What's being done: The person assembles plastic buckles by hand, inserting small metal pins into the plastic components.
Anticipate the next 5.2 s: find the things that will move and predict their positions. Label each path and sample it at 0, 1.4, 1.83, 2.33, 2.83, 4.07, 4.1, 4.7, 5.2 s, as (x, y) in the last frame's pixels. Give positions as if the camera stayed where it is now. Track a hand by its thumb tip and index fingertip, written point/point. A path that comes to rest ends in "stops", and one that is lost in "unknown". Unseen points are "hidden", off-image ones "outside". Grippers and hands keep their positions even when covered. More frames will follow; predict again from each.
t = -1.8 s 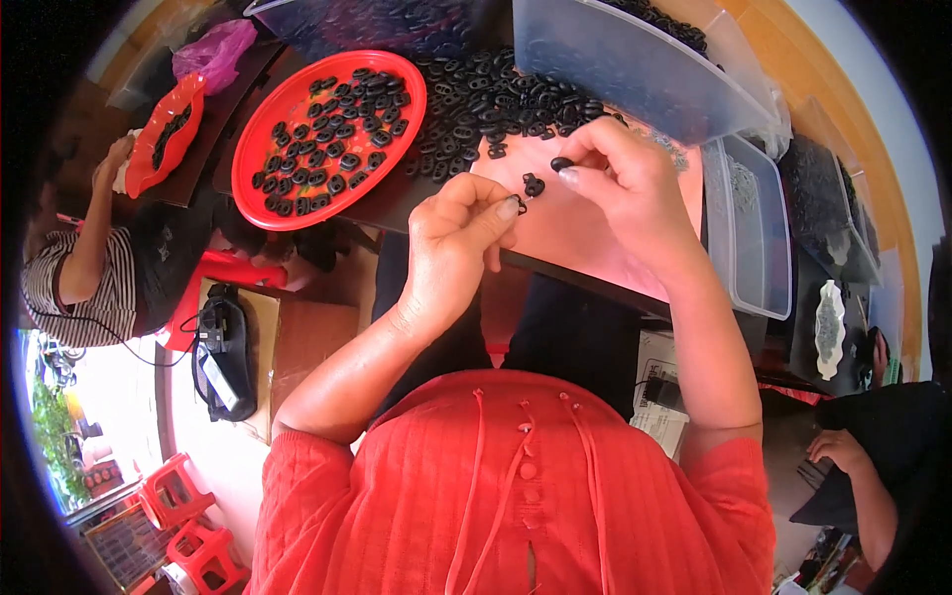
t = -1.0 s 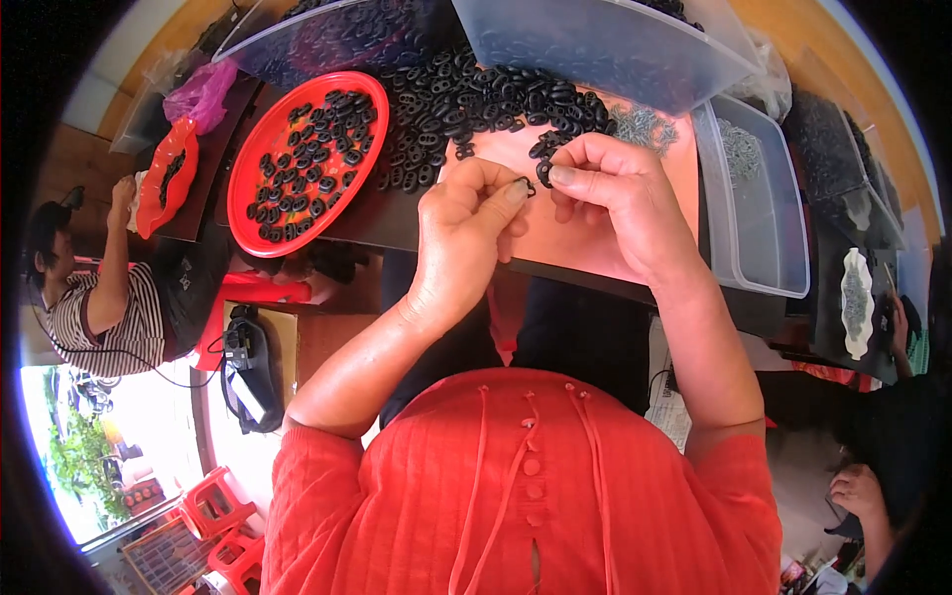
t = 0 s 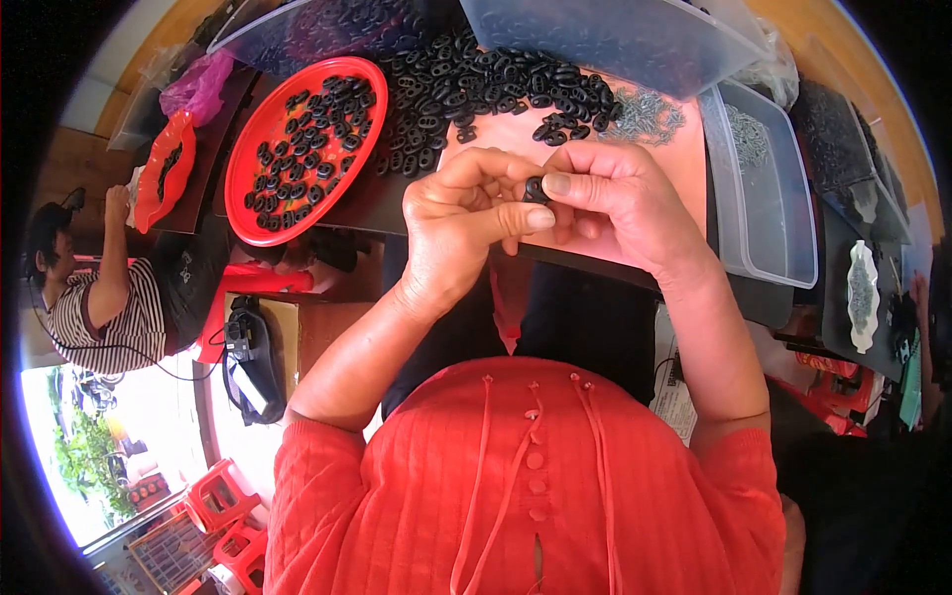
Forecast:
small metal pin: hidden hidden hidden hidden hidden (590, 157) (592, 156) (593, 162) (577, 200)
left hand: (541, 212)/(531, 170) (522, 139)/(534, 119) (530, 150)/(543, 145) (534, 154)/(546, 144) (538, 154)/(541, 146) (573, 165)/(574, 153) (574, 167)/(574, 155) (577, 169)/(575, 158) (550, 191)/(555, 198)
right hand: (550, 181)/(549, 199) (655, 161)/(655, 145) (647, 195)/(647, 184) (646, 191)/(646, 181) (645, 191)/(648, 181) (602, 158)/(601, 156) (603, 157)/(601, 157) (600, 164)/(604, 173) (622, 158)/(617, 150)

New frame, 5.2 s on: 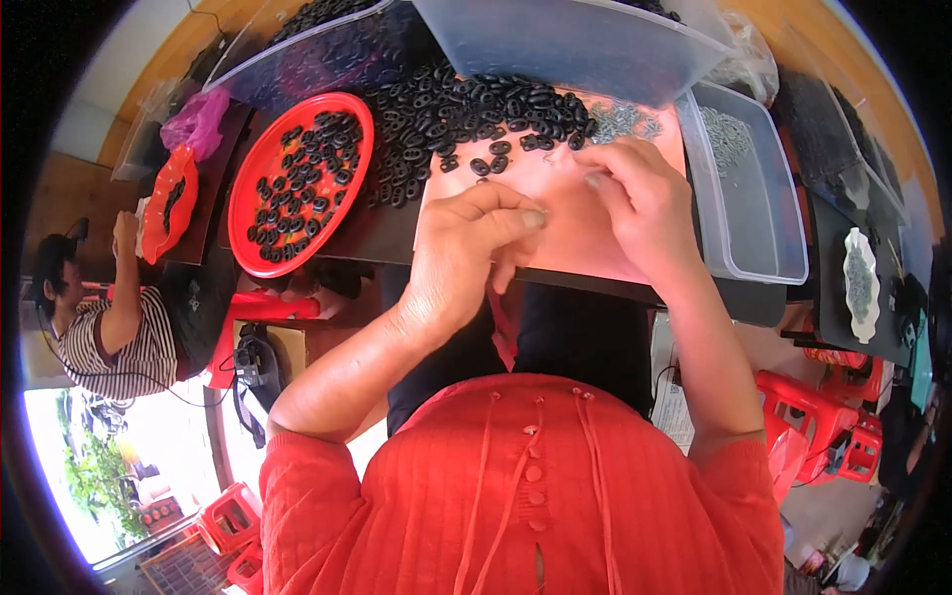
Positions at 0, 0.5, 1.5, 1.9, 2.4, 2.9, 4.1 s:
small black buckle insert: (479, 167) (479, 167) (499, 181) (496, 188) (500, 199) (479, 202) (442, 184)
small metal pin: (556, 219) (539, 263) (563, 214) (561, 215) (509, 195) (506, 197) hidden
left hand: (529, 213)/(534, 220) (521, 263)/(527, 271) (486, 178)/(490, 166) (487, 184)/(487, 173) (502, 200)/(505, 210) (485, 199)/(492, 208) (446, 181)/(452, 185)
right hand: (599, 173)/(593, 166) (545, 262)/(554, 252) (572, 215)/(578, 211) (573, 216)/(579, 212) (516, 196)/(521, 193) (520, 194)/(524, 193) (562, 166)/(563, 157)

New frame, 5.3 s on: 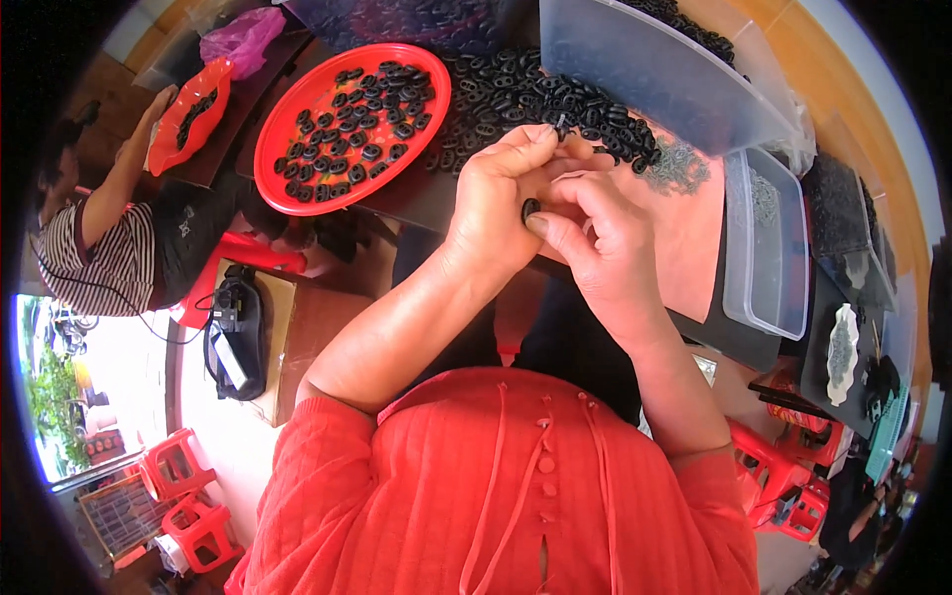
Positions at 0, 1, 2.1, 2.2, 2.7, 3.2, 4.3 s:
black oval buckle shell: (530, 210) (533, 216) (570, 204) (606, 181) (604, 179) (592, 188) (583, 223)
small black buckle insert: (561, 128) (575, 135) (578, 156) (579, 168) (581, 180) (579, 186) hidden
left hand: (540, 128)/(562, 147) (556, 135)/(560, 150) (559, 154)/(572, 165) (560, 160)/(571, 165) (573, 183)/(574, 185) (575, 192)/(577, 200) (588, 251)/(584, 210)
right hand: (545, 217)/(553, 199) (555, 216)/(559, 206) (580, 208)/(585, 196) (615, 182)/(615, 166) (618, 173)/(610, 160) (602, 177)/(599, 173) (600, 219)/(593, 237)

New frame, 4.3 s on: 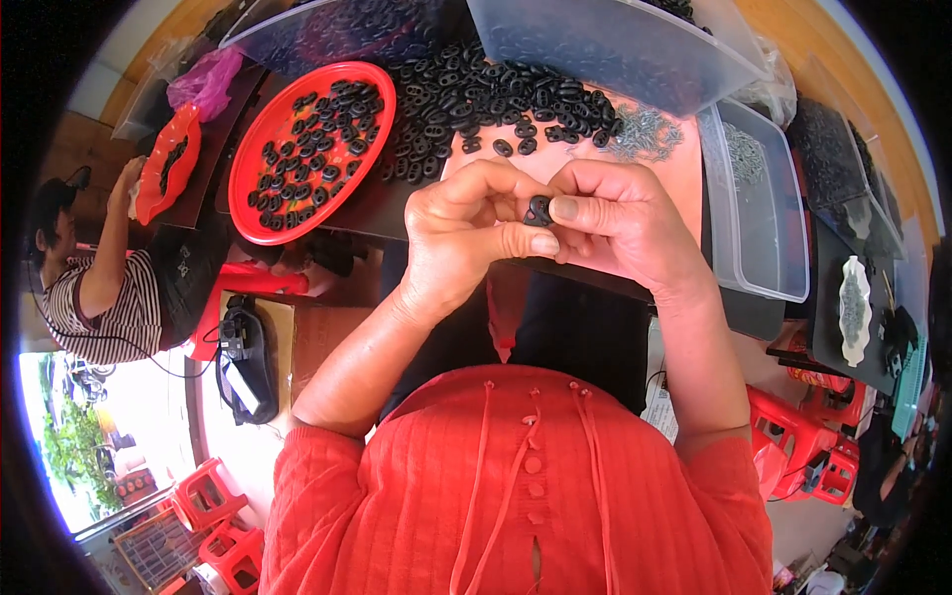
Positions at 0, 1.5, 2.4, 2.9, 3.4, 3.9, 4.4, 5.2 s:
small black buckle insert: (472, 144) (472, 144) (472, 144) (489, 159) (507, 174) (526, 190) (525, 193) (541, 194)
small metal pin: hidden (652, 190) (613, 215) (595, 211) (590, 214) (596, 212) (586, 234) (553, 190)
left hand: (550, 237)/(539, 195) (582, 179)/(586, 166) (600, 208)/(602, 222) (488, 162)/(487, 155) (466, 140)/(462, 133) (506, 202)/(511, 184) (515, 200)/(509, 185) (535, 196)/(538, 200)
right hand: (556, 203)/(554, 222) (659, 208)/(662, 201) (619, 227)/(624, 211) (598, 221)/(610, 214) (594, 224)/(603, 218) (602, 223)/(610, 219) (599, 239)/(604, 231) (562, 191)/(570, 196)

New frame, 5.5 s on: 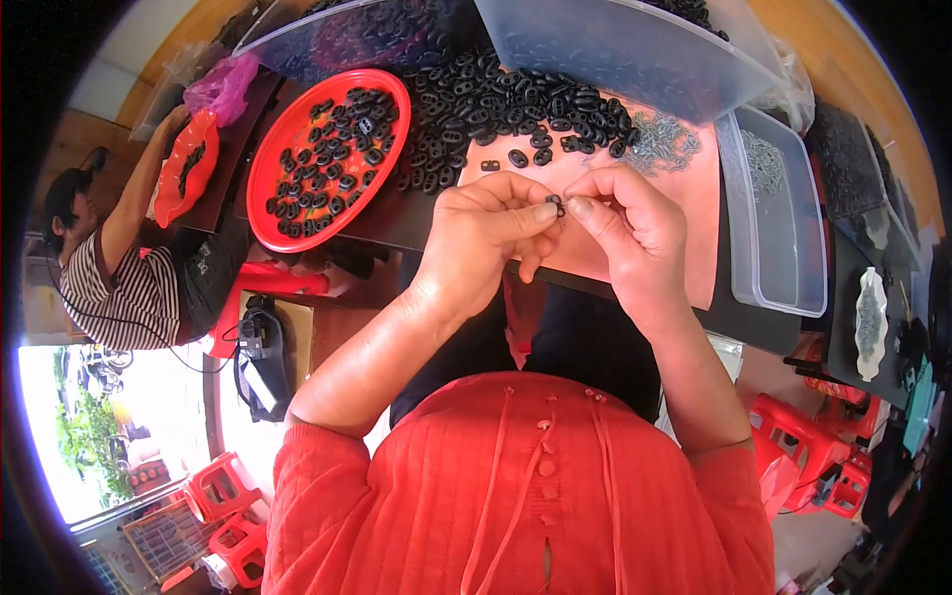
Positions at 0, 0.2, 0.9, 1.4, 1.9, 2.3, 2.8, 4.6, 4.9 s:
black oval buckle shell: (518, 158) (518, 158) (518, 158) (518, 158) (518, 158) (518, 158) (522, 153) (553, 178) (552, 176)
small black buckle insert: (555, 205) (554, 209) (546, 209) (570, 214) (566, 220) (540, 230) (470, 204) (529, 191) (530, 189)
small metal pin: (567, 199) (566, 203) (558, 206) (583, 212) (574, 218) hidden hidden hidden hidden
left hand: (551, 202)/(550, 206) (550, 205)/(548, 210) (539, 210)/(539, 208) (553, 203)/(561, 219) (561, 215)/(562, 223) (542, 234)/(538, 237) (472, 202)/(481, 206) (520, 190)/(526, 196) (524, 186)/(528, 194)
right hand: (577, 203)/(581, 203) (576, 206)/(587, 206) (569, 212)/(575, 209) (598, 212)/(600, 208) (588, 217)/(596, 216) (558, 225)/(564, 231) (527, 154)/(542, 150) (559, 177)/(564, 187) (559, 174)/(564, 184)

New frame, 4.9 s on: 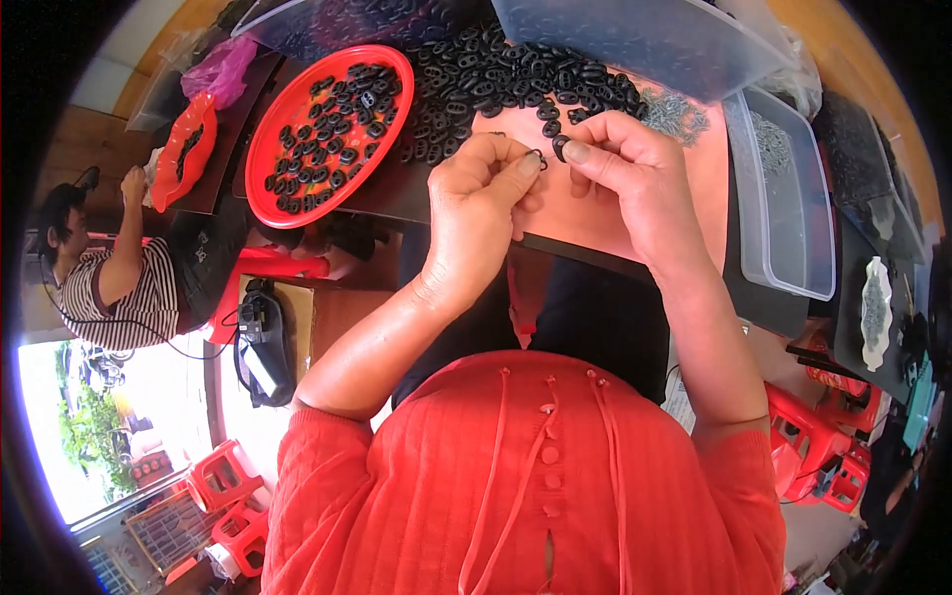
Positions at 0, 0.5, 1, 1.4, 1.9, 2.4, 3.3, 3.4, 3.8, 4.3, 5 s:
black oval buckle shell: (561, 147) (555, 166) (554, 181) (551, 202) (367, 140) hidden hidden hidden hidden hidden hidden
left hand: (531, 158)/(535, 166) (552, 177)/(551, 153) (562, 207)/(554, 160) (568, 221)/(550, 194) (370, 149)/(361, 131) (579, 151)/(597, 127) (513, 182)/(552, 166) (505, 178)/(540, 159) (540, 170)/(550, 156) (530, 173)/(534, 158) (531, 174)/(538, 157)
right hand: (568, 145)/(573, 156) (569, 159)/(573, 172) (573, 174)/(572, 192) (567, 188)/(562, 211) (558, 165)/(550, 168) (655, 240)/(675, 211) (643, 265)/(661, 228) (651, 265)/(667, 232) (612, 209)/(615, 174) (633, 188)/(641, 177) (634, 188)/(645, 181)

